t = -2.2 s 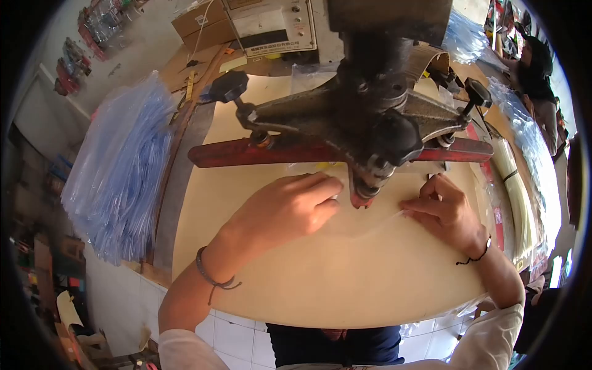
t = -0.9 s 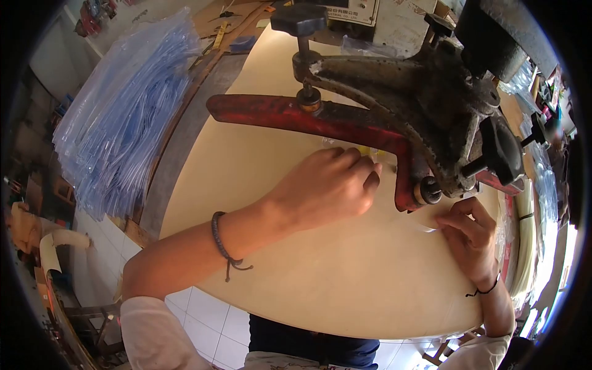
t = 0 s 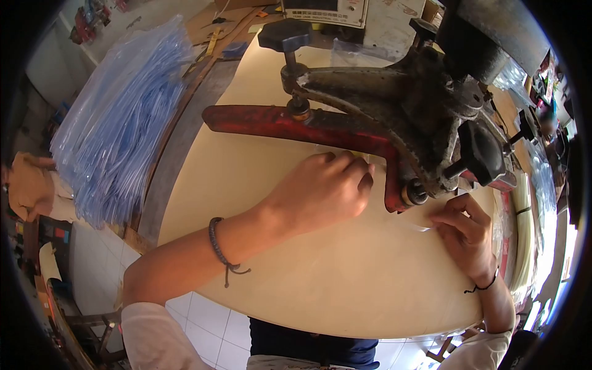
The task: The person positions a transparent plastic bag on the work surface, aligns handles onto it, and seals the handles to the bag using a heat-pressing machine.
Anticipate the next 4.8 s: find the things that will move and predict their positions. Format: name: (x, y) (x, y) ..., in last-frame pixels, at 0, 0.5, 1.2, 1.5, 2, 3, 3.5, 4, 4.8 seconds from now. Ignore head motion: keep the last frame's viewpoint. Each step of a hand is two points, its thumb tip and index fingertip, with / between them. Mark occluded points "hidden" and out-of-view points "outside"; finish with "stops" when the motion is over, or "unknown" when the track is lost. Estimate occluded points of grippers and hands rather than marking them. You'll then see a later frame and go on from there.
clear plastic handle strip: (403, 228) (403, 229) (404, 221) (407, 215) (406, 214) (405, 208) stops
left hand: (346, 183)/(358, 168) (342, 183)/(359, 166) (338, 189)/(358, 157) (338, 189)/(359, 158) (336, 192)/(358, 158) stops
right hand: (440, 224)/(434, 216) (442, 223)/(441, 216) (453, 215)/(451, 210) (452, 216)/(451, 210) (453, 212)/(453, 209) (453, 204)/(452, 197) stops

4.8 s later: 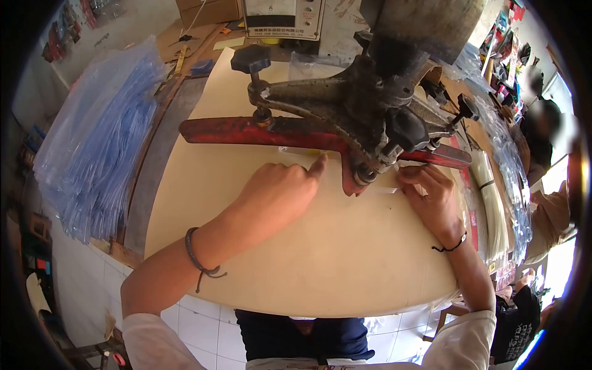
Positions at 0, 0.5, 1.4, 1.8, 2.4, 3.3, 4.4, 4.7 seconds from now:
left hand: (299, 188)/(316, 156) (301, 188)/(316, 156) (286, 243)/(292, 209) (256, 298)/(246, 274) (252, 305)/(246, 287) stops
right hand: (408, 185)/(406, 178) (407, 184)/(406, 177) (416, 251)/(417, 230) (406, 297)/(418, 282) (405, 298)/(412, 286) (403, 296)/(412, 284) stops

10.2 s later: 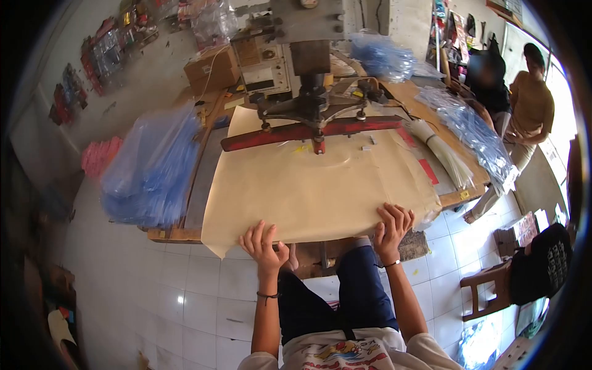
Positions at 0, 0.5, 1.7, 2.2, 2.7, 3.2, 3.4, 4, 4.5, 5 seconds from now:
transparent plastic bag: hidden hidden (327, 140) (326, 139) (326, 139) (326, 140) (326, 140) (321, 140) (317, 143) (311, 147)
clear plastic handle strip: (328, 166) (328, 166) (328, 166) (327, 166) (328, 167) (328, 164) (328, 166) (322, 158) (320, 156) (316, 152)
left hand: (279, 240)/(271, 225) (280, 241)/(271, 227) (297, 154)/(303, 142) (290, 153)/(303, 142) (290, 154)/(301, 142) (293, 153)/(296, 147) (294, 153)/(293, 151) (290, 149)/(288, 147) (287, 155)/(281, 153) (285, 166)/(281, 165)
right hand: (378, 221)/(379, 209) (383, 214)/(382, 209) (358, 144)/(354, 139) (354, 145)/(351, 141) (353, 147)/(351, 144) (352, 147)/(350, 144) (351, 147)/(350, 144) (347, 147)/(348, 145) (349, 145)/(350, 140) (352, 148)/(344, 141)

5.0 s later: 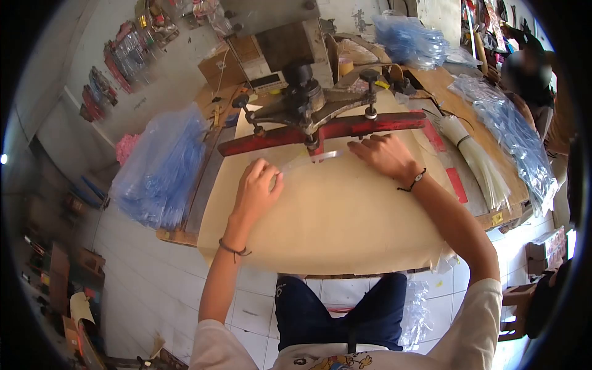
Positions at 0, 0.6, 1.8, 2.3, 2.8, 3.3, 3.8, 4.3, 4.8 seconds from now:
transparent plastic bag: (310, 153) (282, 163) (249, 208) (168, 235) (309, 261) (321, 254) stops
clear plastic handle strip: (316, 159) (292, 173) (315, 234) (81, 87) (293, 171) (316, 153) (314, 161) (316, 167) (311, 189)
left hand: (278, 176)/(275, 174) (245, 180)/(245, 176) (252, 275)/(250, 256) (74, 243)/(83, 209) (243, 234)/(238, 207) (272, 212)/(267, 198) (272, 213)/(262, 210) (270, 212)/(262, 210) (266, 211)/(257, 208)
right hand: (362, 153)/(353, 144) (355, 173)/(344, 169) (357, 180)/(348, 173) (297, 199)/(333, 36) (383, 199)/(395, 207) (375, 197)/(382, 189) (371, 207)/(381, 209) (372, 205)/(392, 198) (381, 204)/(384, 196)

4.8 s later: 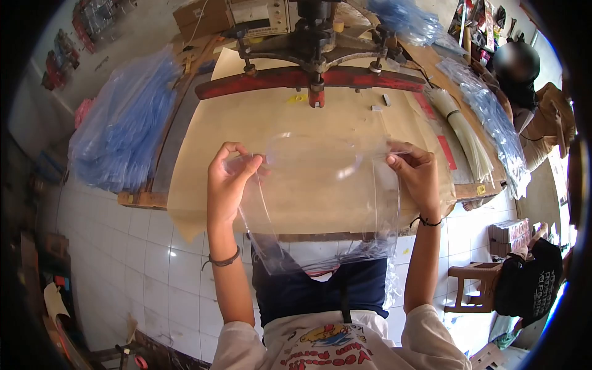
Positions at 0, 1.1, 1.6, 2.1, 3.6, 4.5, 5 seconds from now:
transparent plastic bag: (322, 208) (319, 216) (316, 220) (310, 232) (402, 278) (388, 285) (388, 285)
clear plastic handle strip: (314, 134) (320, 116) (328, 149) (323, 138) hidden hidden hidden
left hand: (260, 158)/(248, 155) (257, 161)/(255, 161) (277, 182)/(270, 168) (279, 190)/(269, 174) (272, 174)/(275, 174) (272, 176)/(274, 176) (128, 128)/(114, 118)
right hand: (386, 158)/(386, 151) (382, 164)/(381, 158) (378, 185)/(378, 162) (328, 192)/(327, 127) (420, 296)/(419, 295) (380, 313)/(383, 305) (294, 210)/(299, 207)

